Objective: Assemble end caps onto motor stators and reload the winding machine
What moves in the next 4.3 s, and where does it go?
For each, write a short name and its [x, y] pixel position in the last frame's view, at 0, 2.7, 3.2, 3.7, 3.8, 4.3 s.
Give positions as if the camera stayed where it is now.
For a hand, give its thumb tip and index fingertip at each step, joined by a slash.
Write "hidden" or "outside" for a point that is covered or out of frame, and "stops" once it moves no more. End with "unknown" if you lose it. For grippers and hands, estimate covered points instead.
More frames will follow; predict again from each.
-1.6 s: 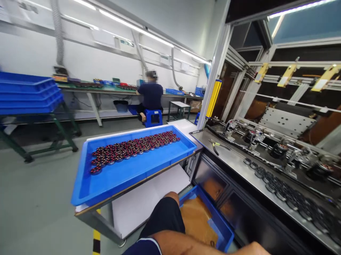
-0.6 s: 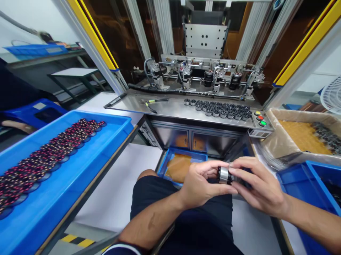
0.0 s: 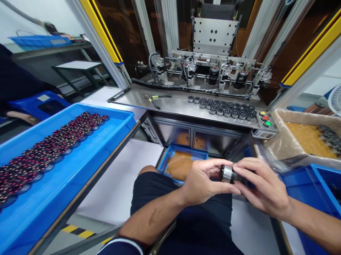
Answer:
silver stator core: hidden hidden hidden [213, 158] [216, 164] [231, 173]
black plastic end cap: hidden hidden hidden hidden [231, 173] [238, 176]

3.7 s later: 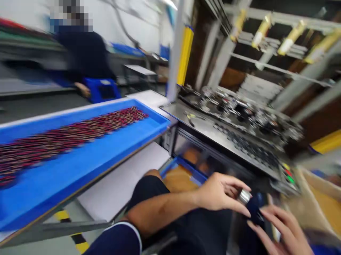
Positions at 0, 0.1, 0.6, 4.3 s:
silver stator core: [245, 197] [246, 204] [259, 221] [267, 216]
black plastic end cap: hidden [259, 221] [267, 227] [258, 212]
left hand: [255, 227]/[253, 196] [259, 232]/[256, 203] [270, 249]/[263, 213] outside/[277, 216]

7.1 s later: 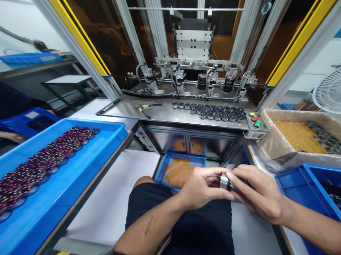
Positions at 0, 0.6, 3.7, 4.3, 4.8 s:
black plastic end cap: [220, 180] [228, 182] hidden hidden hidden
black plastic end cap: [229, 183] [228, 169] hidden hidden hidden
left hand: [235, 203]/[234, 174] [229, 188]/[229, 172] unknown
right hand: [233, 190]/[227, 178] [238, 181]/[228, 170] [135, 110]/[138, 99] [143, 111]/[146, 104] [142, 109]/[148, 106]

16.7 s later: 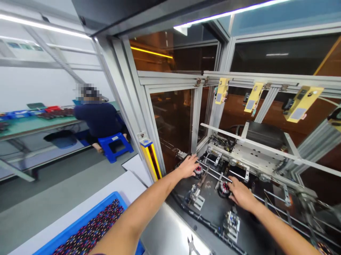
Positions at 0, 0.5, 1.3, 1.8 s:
stator wound with red wire: [198, 170] [198, 172] [198, 170] [161, 232]
stator wound with red wire: [225, 188] [225, 189] [224, 183] [170, 239]
left hand: [198, 174]/[200, 166] [197, 174]/[200, 169] [203, 170]/[203, 166] [162, 237]/[162, 241]
right hand: [233, 195]/[227, 185] [227, 193]/[223, 188] [224, 188]/[224, 189] [161, 252]/[163, 246]

